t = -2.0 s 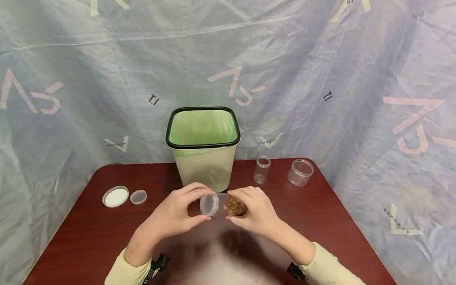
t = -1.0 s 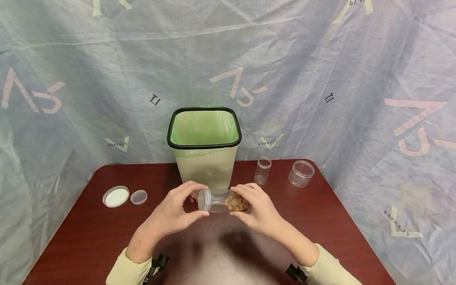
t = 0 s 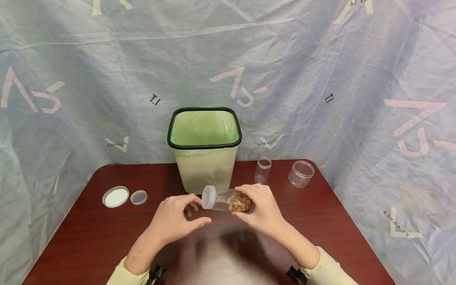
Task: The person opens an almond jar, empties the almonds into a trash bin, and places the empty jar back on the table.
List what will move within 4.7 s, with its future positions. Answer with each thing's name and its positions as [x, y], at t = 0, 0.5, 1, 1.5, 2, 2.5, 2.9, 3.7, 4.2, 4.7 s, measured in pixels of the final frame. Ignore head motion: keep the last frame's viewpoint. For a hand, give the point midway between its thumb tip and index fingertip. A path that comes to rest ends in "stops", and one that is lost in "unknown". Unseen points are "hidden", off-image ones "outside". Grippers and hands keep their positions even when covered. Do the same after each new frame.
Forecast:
clear plastic almond jar: [229, 200] [231, 200] [228, 204] [228, 205] [225, 208] [225, 208] [225, 208] [224, 212] stops
small translucent jar lid: [209, 197] [210, 198] [206, 204] [206, 204] [204, 207] [204, 205] [204, 207] [202, 208] stops
left hand: [206, 215] [207, 203] [206, 203] [205, 205] [202, 207] [202, 207] [203, 207] [201, 211] stops
right hand: [234, 202] [235, 203] [234, 205] [233, 207] [232, 209] [231, 209] [231, 211] [230, 215] stops

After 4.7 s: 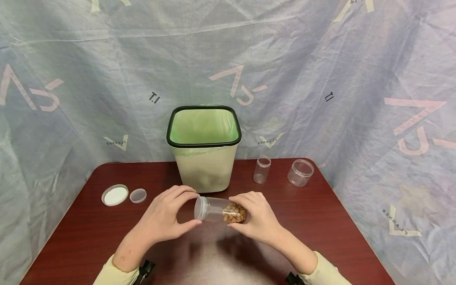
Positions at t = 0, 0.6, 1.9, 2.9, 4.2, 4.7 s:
small translucent jar lid: [200, 208] [195, 208] [175, 208] [159, 195] [154, 186] [156, 186]
left hand: [200, 210] [194, 211] [178, 207] [162, 197] [157, 187] [158, 185]

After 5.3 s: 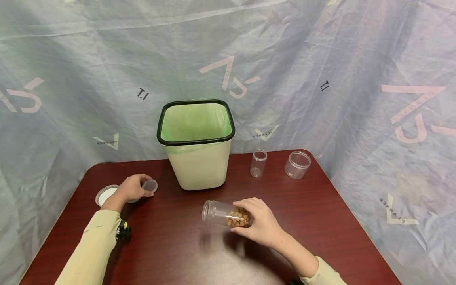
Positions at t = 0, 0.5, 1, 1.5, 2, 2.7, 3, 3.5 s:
left hand: [152, 186] [152, 187] [152, 188] [149, 182] [149, 158] [147, 124] [152, 115] [160, 117]
right hand: [232, 219] [232, 220] [232, 220] [233, 219] [232, 220] [236, 217] [238, 214] [239, 212]

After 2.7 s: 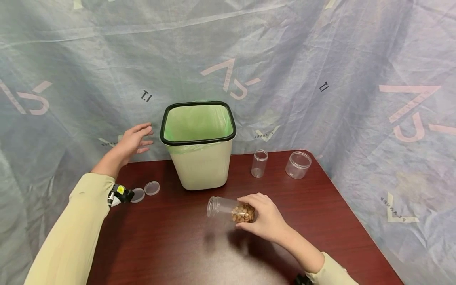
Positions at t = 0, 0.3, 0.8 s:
left hand: [150, 125] [155, 116] [163, 118]

